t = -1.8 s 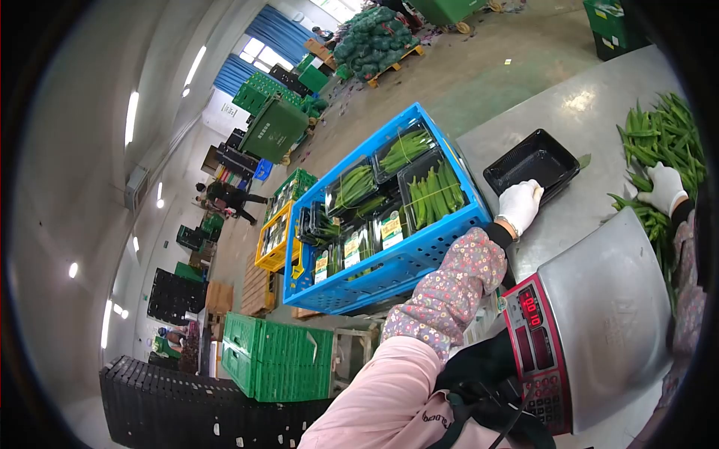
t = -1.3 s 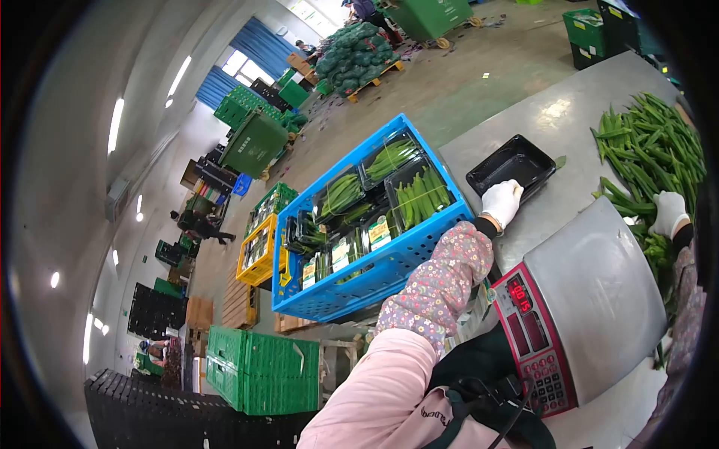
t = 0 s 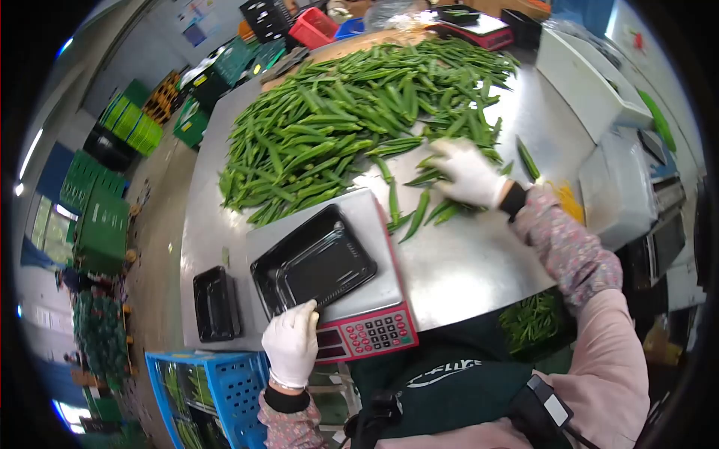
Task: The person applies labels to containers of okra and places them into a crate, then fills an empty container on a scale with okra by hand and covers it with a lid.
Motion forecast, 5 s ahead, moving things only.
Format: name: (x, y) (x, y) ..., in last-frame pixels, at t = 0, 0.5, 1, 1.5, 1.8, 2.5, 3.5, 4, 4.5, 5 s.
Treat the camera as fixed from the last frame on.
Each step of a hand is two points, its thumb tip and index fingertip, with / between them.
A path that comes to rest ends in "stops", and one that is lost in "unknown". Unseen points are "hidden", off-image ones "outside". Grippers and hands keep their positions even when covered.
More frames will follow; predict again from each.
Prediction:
large handful of okra: hidden hidden (456, 232) (456, 232) (456, 232) (452, 231) (434, 211) (469, 198) (324, 271) (310, 284)
okra pod: (393, 204) (420, 216) (409, 255) stops
left hand: (314, 316)/(312, 305) (328, 328)/(326, 313) (336, 319)/(339, 303) (328, 320)/(329, 305) (322, 329)/(321, 315) (323, 341)/(324, 327) (320, 350)/(318, 337) (253, 302)/(231, 286) (289, 322)/(260, 289) (267, 321)/(239, 298)
right hand: (442, 184)/(433, 163) (428, 263)/(425, 247) (485, 164)/(501, 147) (495, 222)/(497, 202) (508, 230)/(507, 207) (467, 242)/(469, 201) (448, 224)/(441, 195) (476, 213)/(453, 195) (363, 256)/(331, 237) (345, 209)/(336, 168)

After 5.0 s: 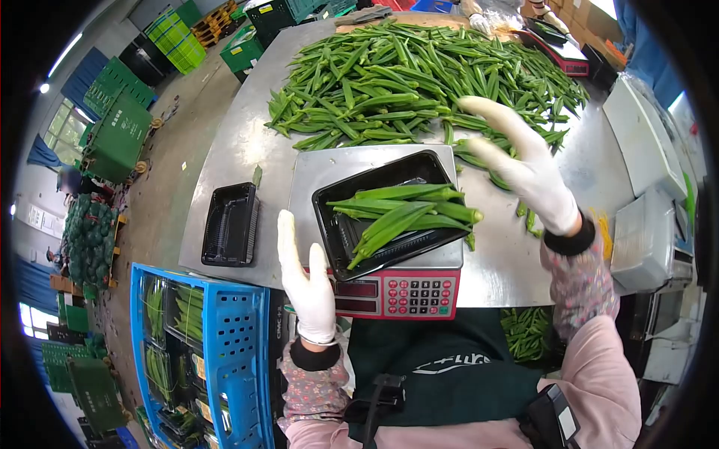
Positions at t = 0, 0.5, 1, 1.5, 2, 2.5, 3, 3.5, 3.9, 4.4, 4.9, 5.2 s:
black plastic tray: (389, 213) (379, 202) (388, 209) (389, 213) (384, 216) stops
large handful of okra: (399, 216) (385, 206) (394, 225) (405, 226) (385, 231) stops
small handful of okra: hidden (534, 198) (534, 198) (534, 198) (534, 184) (556, 193) (369, 204) (371, 204) (371, 204) (375, 210) (380, 206) (380, 206)
okra pod: (470, 239) (470, 239) (470, 239) (470, 239) (470, 239) (470, 239) (470, 239) (470, 239) (470, 239) (470, 239) (468, 220) (477, 210)
long okra pod: hidden hidden hidden hidden hidden hidden hidden (404, 192) (395, 200) (362, 192) (371, 186) (372, 185)
left hand: (315, 250)/(289, 215) (337, 250)/(338, 189) (362, 235)/(350, 190) (404, 235)/(393, 197) (340, 270)/(334, 237) (286, 294)/(280, 271) (280, 312)/(273, 290) (265, 302)/(255, 281) (299, 261)/(292, 233) (345, 253)/(350, 224) (313, 236)/(316, 221) (337, 218)/(331, 216)
right hand: (474, 147)/(470, 106) (418, 211)/(423, 148) (424, 255)/(433, 195) (558, 242)/(559, 228) (527, 197)/(547, 173) (546, 196)/(547, 181) (379, 214)/(378, 184) (459, 175)/(452, 159) (422, 198)/(408, 179) (391, 196)/(382, 169) (465, 227)/(474, 213) (484, 220)/(484, 212)

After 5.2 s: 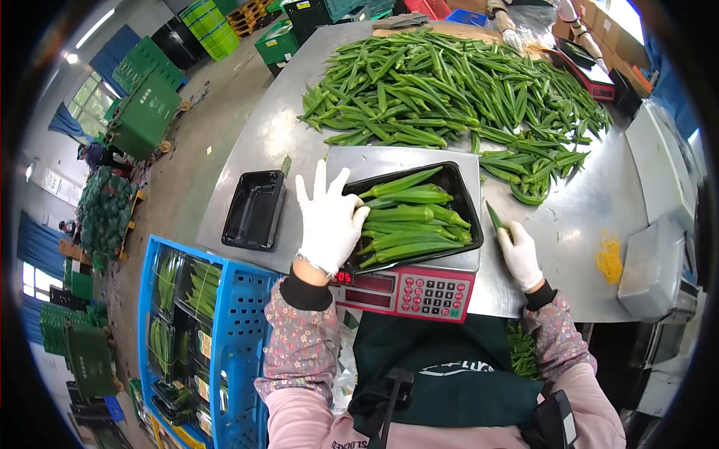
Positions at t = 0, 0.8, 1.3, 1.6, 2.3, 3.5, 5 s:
okra pod: (497, 220) (412, 191) (388, 192) stops
long okra pod: (401, 183) (348, 220) (498, 316) hidden hidden hidden hidden
left hand: (364, 211)/(358, 209) (306, 259)/(306, 246) (417, 308)/(419, 287) (284, 290)/(263, 268) (282, 285)/(274, 265) (279, 295)/(278, 273) (280, 292)/(281, 270)
right hand: (502, 230)/(502, 223) (439, 213)/(430, 187) (511, 330)/(507, 309) (570, 317)/(573, 313) (533, 207)/(537, 200) (417, 192)/(404, 179) (665, 255)/(666, 255)

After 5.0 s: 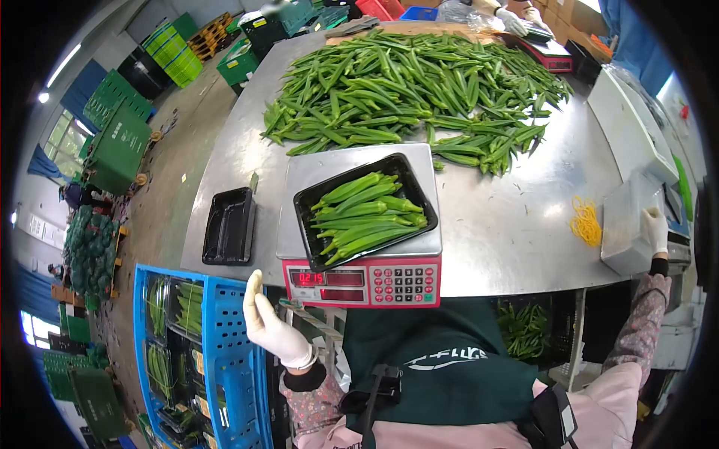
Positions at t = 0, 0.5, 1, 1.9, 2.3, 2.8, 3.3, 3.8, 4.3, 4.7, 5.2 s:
large handful of okra: (370, 226) (370, 226) (370, 226) (370, 226) (370, 226) (358, 218) (357, 222) (358, 224) (354, 223) (353, 222) (382, 224)
clear plastic lid: (637, 219) (648, 204) (649, 209) (518, 188) (370, 208) (356, 209) (355, 212) (353, 214) (351, 211) (349, 213) (370, 220)
left hand: (254, 296)/(253, 276) (264, 299)/(264, 279) (265, 302)/(264, 280) (395, 291)/(348, 238) (319, 255)/(292, 227) (302, 239)/(292, 221) (309, 256)/(280, 235) (317, 263)/(292, 240) (291, 217)/(279, 192) (294, 213)/(291, 194) (316, 227)/(312, 215)
right hand: (645, 210)/(647, 210) (640, 203)/(640, 208) (639, 195)/(641, 203) (513, 279)/(521, 268) (464, 192)/(458, 167) (413, 202)/(418, 180) (406, 205)/(414, 175) (409, 204)/(414, 178) (385, 188)/(391, 146) (379, 197)/(376, 153) (435, 159)/(430, 143)

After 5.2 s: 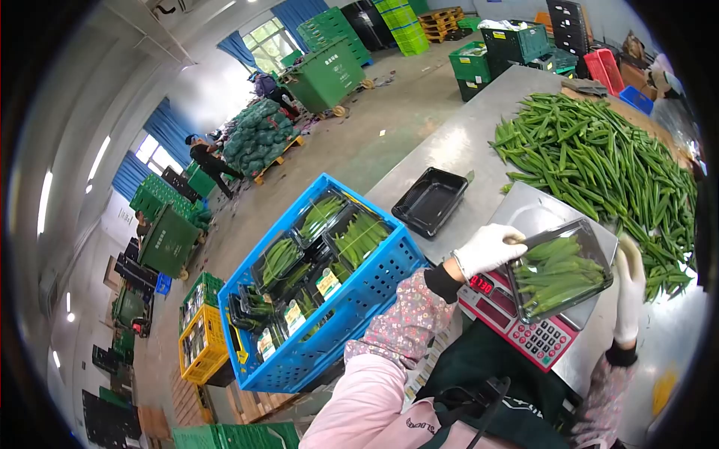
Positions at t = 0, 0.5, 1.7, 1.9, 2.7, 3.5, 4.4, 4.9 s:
black plastic tray: (558, 271) (587, 303) (566, 366) (561, 350) (561, 319) (583, 354) (560, 350) (579, 368)
large handful of okra: (561, 280) (593, 306) (568, 370) (564, 353) (562, 320) (586, 359) (564, 353) (581, 372)
small handful of okra: (555, 259) (579, 295) (561, 353) (558, 337) (567, 320) (576, 337) (549, 334) (571, 351)
clear plastic lid: (558, 271) (588, 303) (566, 366) (569, 351) (575, 322) (585, 355) (560, 351) (580, 368)
yellow rubber band: hidden hidden hidden hidden hidden hidden (663, 384) (647, 371)
left hand: (522, 250)/(520, 237) (559, 323)/(558, 304) (555, 369)/(563, 342) (544, 356)/(550, 339) (536, 315)/(538, 294) (563, 353)/(573, 332) (539, 345)/(555, 320) (558, 365)/(576, 343)
right hand: (622, 255)/(623, 239) (595, 342)/(590, 329) (605, 341)/(599, 330) (618, 343)/(605, 324) unknown

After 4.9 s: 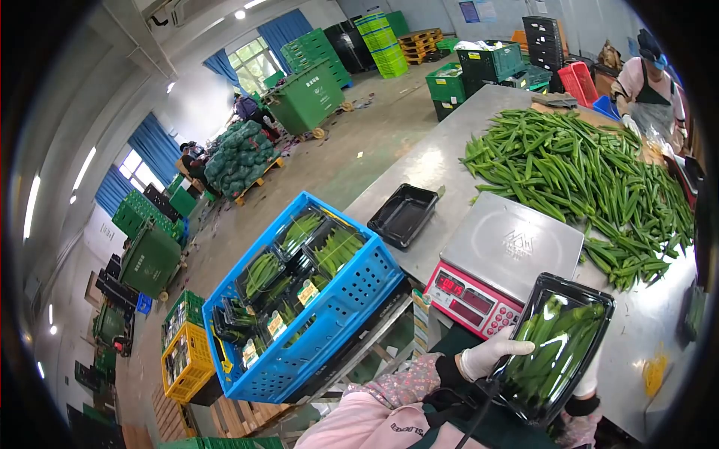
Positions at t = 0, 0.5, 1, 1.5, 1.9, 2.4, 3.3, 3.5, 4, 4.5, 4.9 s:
black plastic tray: (553, 349) (534, 365) (509, 347) (305, 268) (300, 284) (289, 265) hidden hidden hidden hidden hidden
black plastic tray: (403, 216) (403, 216) (403, 216) (403, 216) (403, 216) (403, 216) (402, 212) (406, 212) (462, 199) (521, 253) (520, 255)
large handful of okra: (555, 352) (537, 369) (509, 352) (305, 271) (302, 285) (286, 265) hidden hidden hidden hidden hidden
small handful of okra: (541, 335) (531, 348) (500, 335) (293, 268) (294, 287) hidden hidden hidden hidden hidden hidden
clear plastic lid: (553, 349) (534, 365) (509, 347) (305, 268) (300, 284) (289, 265) hidden hidden hidden hidden hidden
yellow rubber band: (631, 352) (579, 322) (508, 344) (304, 261) (301, 281) hidden hidden hidden hidden hidden hidden
bunch of okra pods: hidden hidden hidden hidden hidden (608, 244) (613, 254) (615, 267) (601, 322) (604, 330) (604, 330)
left hand: (530, 348)/(548, 330) (525, 363)/(548, 323) (487, 341)/(499, 316) (285, 275)/(297, 270) (285, 286)/(288, 287) (326, 257)/(313, 235) (405, 221)/(398, 227) (402, 218)/(397, 219) (456, 234)/(455, 228) (506, 284)/(505, 274) (498, 278)/(501, 269)
right hand: (588, 332)/(575, 327) (599, 287)/(579, 278) (544, 414)/(543, 380) (554, 330)/(552, 314) (551, 320)/(550, 305) (552, 313)/(552, 301) (583, 239)/(601, 224) (590, 259)/(604, 244) (596, 329)/(608, 305) (642, 278)/(646, 278) (633, 279)/(648, 260)

